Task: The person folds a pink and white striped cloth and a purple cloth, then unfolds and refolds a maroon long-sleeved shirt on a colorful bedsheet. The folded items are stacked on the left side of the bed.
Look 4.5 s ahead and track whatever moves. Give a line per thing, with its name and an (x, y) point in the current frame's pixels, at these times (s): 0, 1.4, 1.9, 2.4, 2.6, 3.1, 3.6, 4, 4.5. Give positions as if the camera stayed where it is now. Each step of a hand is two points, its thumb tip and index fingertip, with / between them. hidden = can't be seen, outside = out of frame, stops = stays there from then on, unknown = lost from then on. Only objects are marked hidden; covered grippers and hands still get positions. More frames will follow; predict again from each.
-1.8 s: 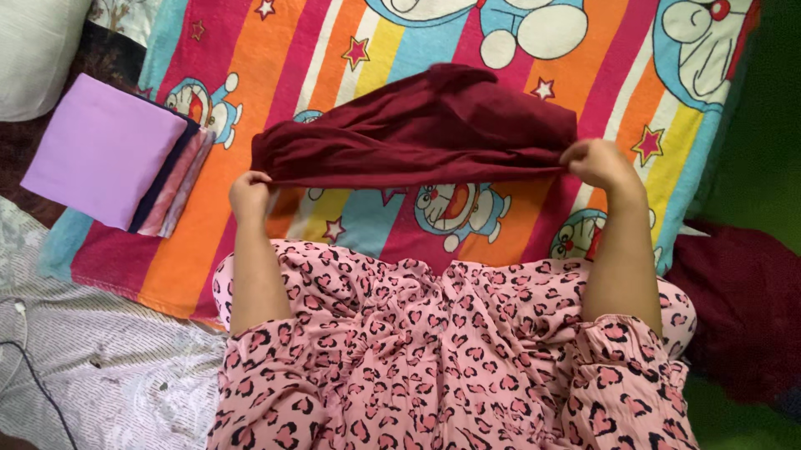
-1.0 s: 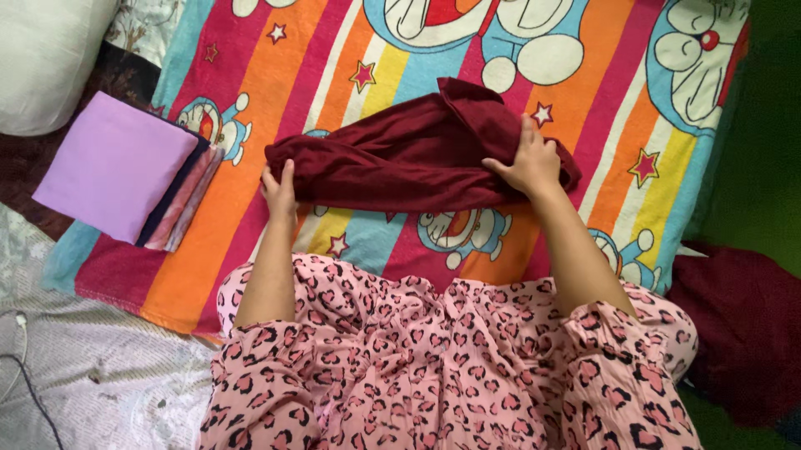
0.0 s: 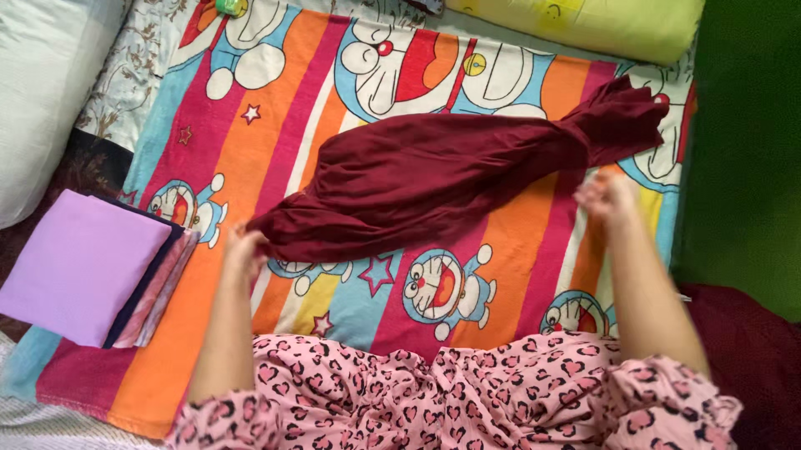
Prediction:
maroon long trousers: (432, 175) (424, 178) (430, 180) (431, 178) (380, 149) (384, 150) (396, 163) (395, 161) (405, 168)
left hand: (262, 231)/(250, 212) (283, 252)/(278, 234) (284, 242)/(290, 237) (289, 265)/(300, 237) (274, 245)/(271, 218) (289, 243)/(249, 229) (245, 247)/(202, 245) (290, 237)/(294, 246) (323, 237)/(325, 242)
right hand: (596, 175)/(591, 171) (435, 149)/(434, 121) (435, 115)/(430, 100) (419, 100)/(410, 86) (350, 57)/(318, 24) (419, 175)/(408, 160) (463, 236)/(460, 213) (523, 218)/(530, 201) (565, 126)/(556, 141)

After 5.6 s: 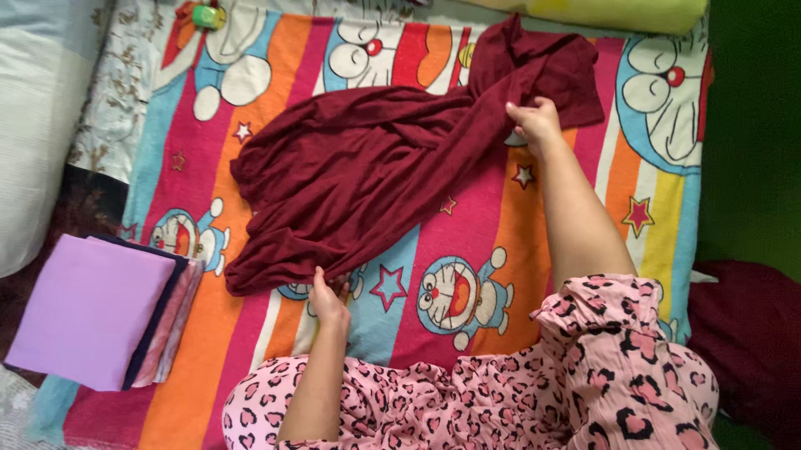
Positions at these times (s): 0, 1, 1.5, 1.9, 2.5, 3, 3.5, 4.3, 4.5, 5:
maroon long trousers: (382, 169) (413, 178) (410, 191) (410, 187) (398, 210) (410, 216) (403, 215) (413, 223) (412, 229) (377, 191)
left hand: (317, 268)/(331, 272) (315, 269)/(296, 254) (307, 264)/(303, 256) (274, 280)/(263, 277) (234, 270)/(227, 261) (256, 276)/(245, 268) (235, 284)/(223, 276) (269, 217)/(238, 214) (268, 206)/(254, 206) (204, 174)/(171, 164)
right hand: (509, 106)/(533, 94) (588, 216)/(581, 208) (572, 194)/(562, 196) (680, 200)/(667, 185) (750, 214)/(772, 218) (689, 250)/(734, 218) (712, 272)/(741, 273) (461, 149)/(486, 108) (461, 110)/(461, 104) (390, 41)/(392, 33)

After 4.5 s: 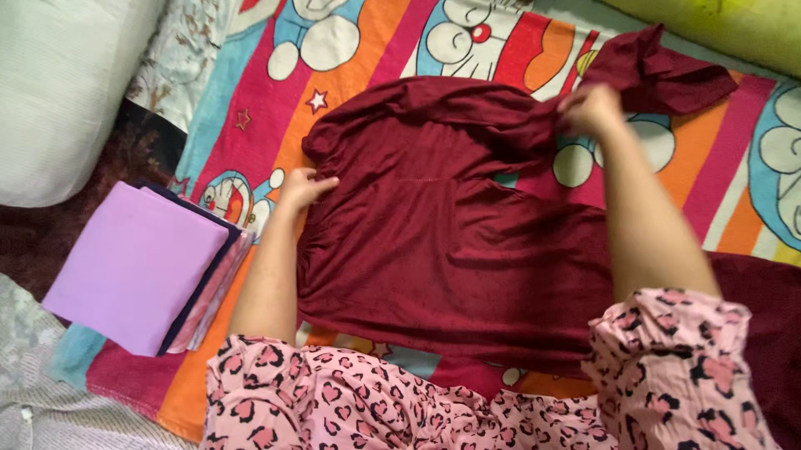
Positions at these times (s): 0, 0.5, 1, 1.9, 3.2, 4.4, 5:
maroon long trousers: (476, 231) (453, 187) (454, 180) (453, 182) (479, 199) (488, 188) (479, 216)
left hand: (333, 177)/(317, 173) (281, 132)/(249, 115) (287, 211)/(267, 205) (283, 238)/(261, 227) (561, 294)/(570, 262) (580, 149)/(579, 142) (635, 341)/(650, 309)
right hand: (563, 115)/(565, 108) (510, 23)/(513, 14) (465, 114)/(473, 103) (519, 322)/(515, 307) (760, 267)/(792, 260) outside (729, 370)/(739, 363)

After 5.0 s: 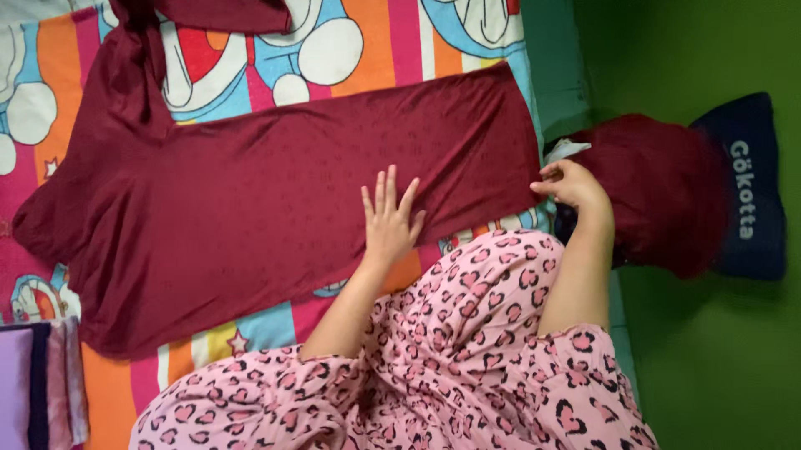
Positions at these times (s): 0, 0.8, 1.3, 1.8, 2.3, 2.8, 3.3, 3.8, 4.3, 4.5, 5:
maroon long trousers: (238, 194) (241, 192) (239, 194) (242, 184) (246, 181) (253, 187) (250, 197) stops
left hand: (422, 212)/(413, 182) (411, 234)/(409, 223) (412, 235)/(410, 225) (417, 248)/(416, 237) (443, 189)/(439, 156) (501, 192)/(506, 151) (537, 194)/(544, 162) (385, 155)/(360, 131) (396, 140)/(367, 106) (378, 149)/(362, 116) (288, 142)/(261, 116)
right hand: (534, 185)/(542, 175) (538, 171)/(546, 167) (554, 169)/(559, 165) (559, 162)/(564, 158) (503, 77)/(515, 74) (514, 59)/(523, 63) (531, 120)/(544, 112) (459, 106)/(468, 87) (456, 102)/(477, 72) (450, 107)/(471, 73) (315, 149)/(304, 115)

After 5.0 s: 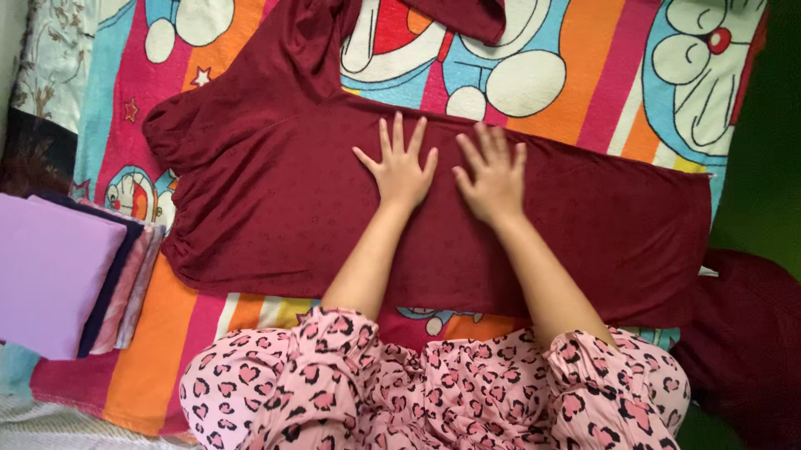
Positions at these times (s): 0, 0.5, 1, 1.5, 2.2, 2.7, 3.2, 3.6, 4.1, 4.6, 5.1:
maroon long trousers: (363, 181) (363, 181) (363, 181) (386, 176) (378, 168) (386, 184) (367, 181) (370, 173) (361, 189) (368, 177) (374, 180)
left hand: (433, 152)/(421, 117) (407, 149)/(384, 113) (296, 230)/(265, 214) (221, 222)/(187, 221) (214, 232)/(201, 235) (200, 241)/(193, 252) (235, 255)/(202, 251) (223, 256)/(192, 245) (287, 232)/(273, 213) (297, 233)/(260, 227) (455, 194)/(426, 163)
right hand: (457, 170)/(464, 135) (482, 155)/(493, 122) (455, 205)/(477, 174) (303, 187)/(296, 164) (208, 153)/(191, 142) (256, 266)/(248, 253) (357, 295)/(353, 285) (362, 294)/(357, 287) (459, 271)/(466, 264) (544, 288)/(538, 289) (633, 183)/(651, 159)

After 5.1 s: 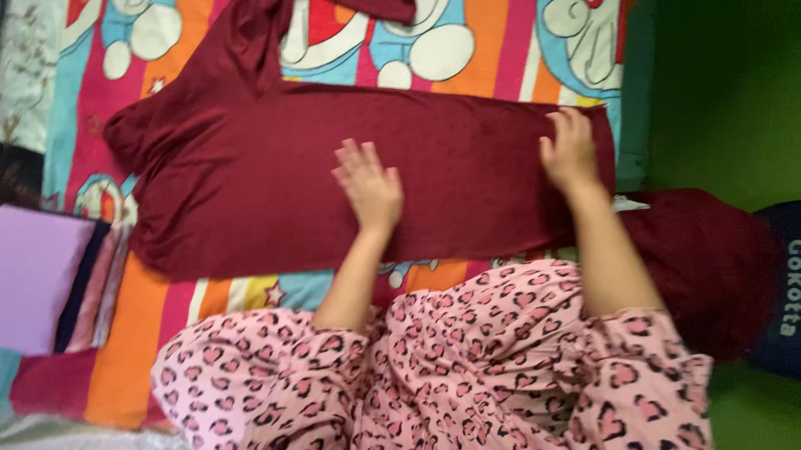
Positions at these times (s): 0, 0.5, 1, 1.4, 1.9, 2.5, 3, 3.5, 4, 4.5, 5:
maroon long trousers: (313, 162) (313, 162) (313, 162) (313, 162) (313, 162) (313, 162) (313, 162) (313, 162) (324, 168) (306, 169) (265, 212)
left hand: (392, 169)/(361, 143) (441, 142)/(424, 112) (385, 104)/(351, 77) (466, 148)/(458, 114) (475, 200)/(460, 164) (388, 204)/(365, 174) (362, 219)/(340, 193) (366, 220)/(344, 192) (368, 225)/(347, 195) (363, 224)/(341, 194) (352, 206)/(349, 187)
right hand: (540, 139)/(548, 116) (499, 145)/(513, 114) (517, 132)/(542, 102) (534, 132)/(551, 104) (545, 169)/(569, 132) (479, 162)/(496, 122) (395, 183)/(397, 151) (405, 39)/(405, 29) outside outside (366, 201)/(351, 189)

